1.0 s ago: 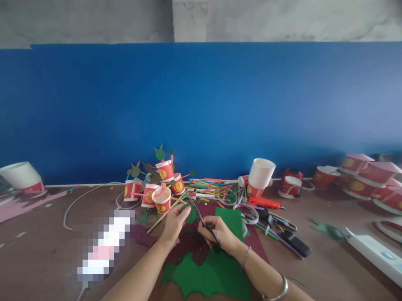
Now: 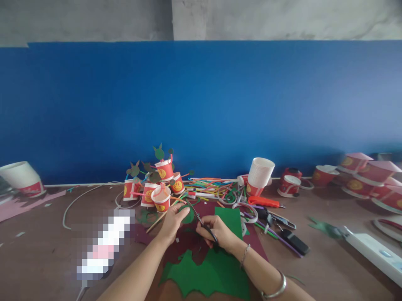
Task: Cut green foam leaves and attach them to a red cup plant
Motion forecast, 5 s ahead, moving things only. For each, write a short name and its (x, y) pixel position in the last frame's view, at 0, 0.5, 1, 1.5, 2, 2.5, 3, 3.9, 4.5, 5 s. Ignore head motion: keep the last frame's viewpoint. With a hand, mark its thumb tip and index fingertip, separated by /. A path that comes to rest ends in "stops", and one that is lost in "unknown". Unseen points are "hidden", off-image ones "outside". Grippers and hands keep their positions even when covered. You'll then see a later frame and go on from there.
black-handled scissors: (203, 224) (203, 224) (203, 224) (203, 225) (213, 211) (213, 215) (208, 217) (213, 212) (208, 203) (208, 206)
small green foam leaf: (188, 215) (188, 215) (188, 216) (188, 217) (190, 216) hidden hidden hidden hidden (203, 236)
left hand: (191, 208)/(190, 212) (192, 209)/(190, 209) (191, 211)/(188, 210) (190, 211)/(188, 210) (194, 211)/(193, 211) (197, 219)/(202, 212) (206, 227)/(203, 207) (200, 222)/(199, 206) (197, 217)/(198, 204) (207, 243)/(209, 233)
right hand: (194, 230)/(199, 233) (194, 230)/(198, 233) (195, 231)/(198, 235) (195, 232)/(199, 236) (203, 214)/(206, 218) (204, 213)/(208, 211) (200, 218)/(213, 224) (205, 211)/(214, 210) (206, 213)/(207, 205) (211, 216)/(207, 203)

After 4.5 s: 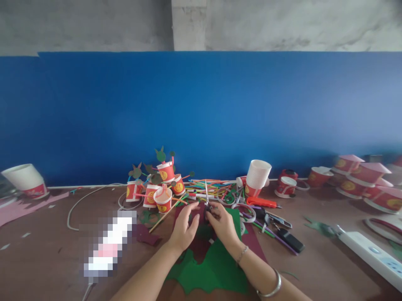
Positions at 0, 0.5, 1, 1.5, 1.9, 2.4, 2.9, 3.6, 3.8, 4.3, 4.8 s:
black-handled scissors: (208, 203) (208, 206) (208, 209) (204, 209) stops
white marker with red end: hidden (207, 196) (207, 196) (207, 196) (207, 196) (204, 194) (213, 186) (213, 214) stops
left hand: (198, 217)/(199, 205) (207, 242)/(210, 232) (196, 231)/(207, 226) (192, 227)/(203, 227) (191, 224)/(202, 222) (188, 219)/(198, 215) (192, 213)/(196, 203) (206, 222)/(211, 219) (207, 224)/(208, 225) (207, 225)/(210, 228) (199, 217)/(202, 213)
right hand: (207, 213)/(207, 206) (211, 217)/(207, 204) (214, 219)/(209, 207) (210, 220)/(202, 211) (210, 201)/(204, 203) (207, 197)/(205, 194) (210, 187)/(212, 190) (203, 208)/(208, 218) (204, 208)/(210, 219) (209, 206)/(212, 219) (216, 203)/(211, 212)

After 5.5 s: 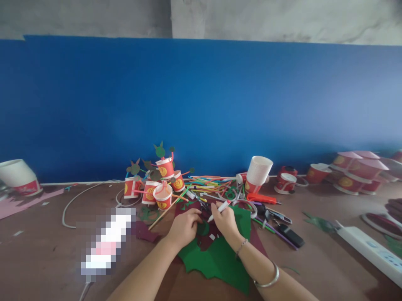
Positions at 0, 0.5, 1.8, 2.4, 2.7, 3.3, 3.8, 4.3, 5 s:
left hand: (194, 223)/(204, 225) (194, 223)/(204, 224) (192, 221)/(202, 221) (192, 221)/(202, 220) (192, 220)/(201, 221) (191, 217)/(198, 210) (190, 211)/(196, 206) (190, 222)/(198, 222) (189, 224)/(200, 224)
right hand: (213, 203)/(219, 215) (210, 206)/(216, 216) (206, 213)/(213, 220) (206, 213)/(213, 219) (210, 208)/(217, 216) (212, 202)/(215, 213) (216, 199)/(214, 205) (211, 202)/(211, 205) (208, 207)/(215, 217)

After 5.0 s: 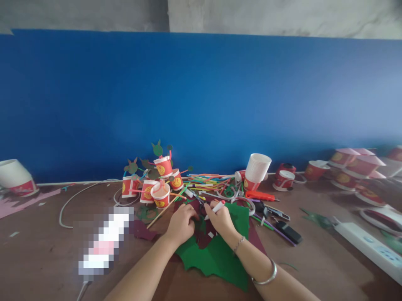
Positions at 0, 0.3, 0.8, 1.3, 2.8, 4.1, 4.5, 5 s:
white marker with red end: (216, 209) (217, 208) (214, 213) (214, 213) (215, 220) (222, 209) stops
red paper cup with stick: (161, 195) (161, 195) (161, 195) (161, 195) (161, 195) (159, 191) (168, 193) (187, 202)
left hand: (188, 222)/(199, 222) (187, 222)/(199, 223) (187, 222)/(198, 222) (188, 223)/(198, 222) (196, 212)/(203, 207) (163, 201)/(168, 189) (166, 198)/(174, 190) (184, 203)/(188, 202)
right hand: (206, 205)/(214, 215) (207, 205)/(215, 214) (203, 209)/(214, 218) (204, 209)/(214, 217) (196, 214)/(205, 228) (199, 225)/(193, 213) (200, 221)/(195, 216) (200, 213)/(196, 213)

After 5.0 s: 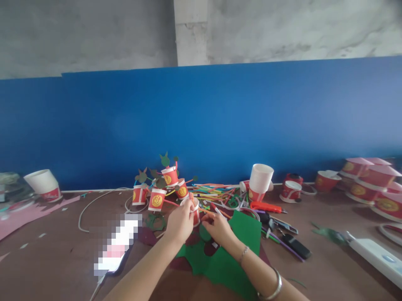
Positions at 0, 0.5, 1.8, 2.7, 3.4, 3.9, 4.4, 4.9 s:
small green foam leaf: (205, 232) (205, 232) (209, 227) (218, 231) (207, 219) (209, 221) (206, 223) (200, 216)
red paper cup with stick: (192, 211) (193, 210) (193, 210) (193, 210) (190, 205) (193, 208) (191, 205) (187, 202)
white tape roll: (234, 202) (234, 202) (234, 202) (234, 202) (235, 200) (226, 200) (228, 200) (222, 204)
left hand: (189, 212)/(193, 210) (191, 211)/(194, 210) (214, 224)/(214, 227) (217, 231)/(220, 228) (206, 214)/(208, 216) (209, 218)/(212, 215) (205, 215)/(207, 220) (198, 209)/(199, 205)
right hand: (205, 223)/(201, 222) (204, 221)/(202, 223) (244, 213)/(242, 217) (250, 220)/(246, 225) (240, 207)/(241, 210) (227, 204)/(233, 208) (231, 202)/(224, 195) (220, 209)/(215, 197)

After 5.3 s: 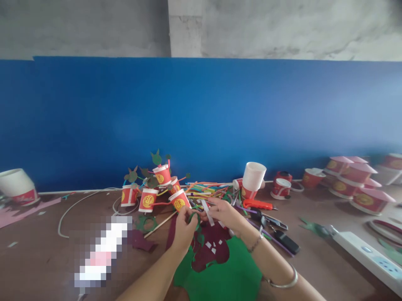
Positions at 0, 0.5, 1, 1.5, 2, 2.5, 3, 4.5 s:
small green foam leaf: (193, 220) (199, 224) (196, 223) (191, 221) (191, 220) (191, 220) (188, 220) (181, 212)
red paper cup with stick: (180, 201) (180, 201) (180, 201) (180, 201) (180, 201) (180, 201) (180, 201) (192, 208)
white tape roll: (208, 212) (205, 207) (202, 207) (203, 210) (202, 208) (202, 207) (209, 202) (218, 199)
left hand: (198, 213)/(192, 219) (203, 222)/(206, 207) (201, 219)/(205, 216) (197, 214)/(199, 218) (199, 214)/(199, 212) (197, 214)/(199, 216) (193, 212)/(196, 215) (184, 206)/(186, 201)
right hand: (206, 212)/(201, 200) (208, 210)/(204, 199) (208, 214)/(200, 201) (205, 216)/(203, 220) (207, 214)/(204, 217) (208, 213)/(203, 216) (216, 203)/(212, 206) (214, 197)/(212, 200)

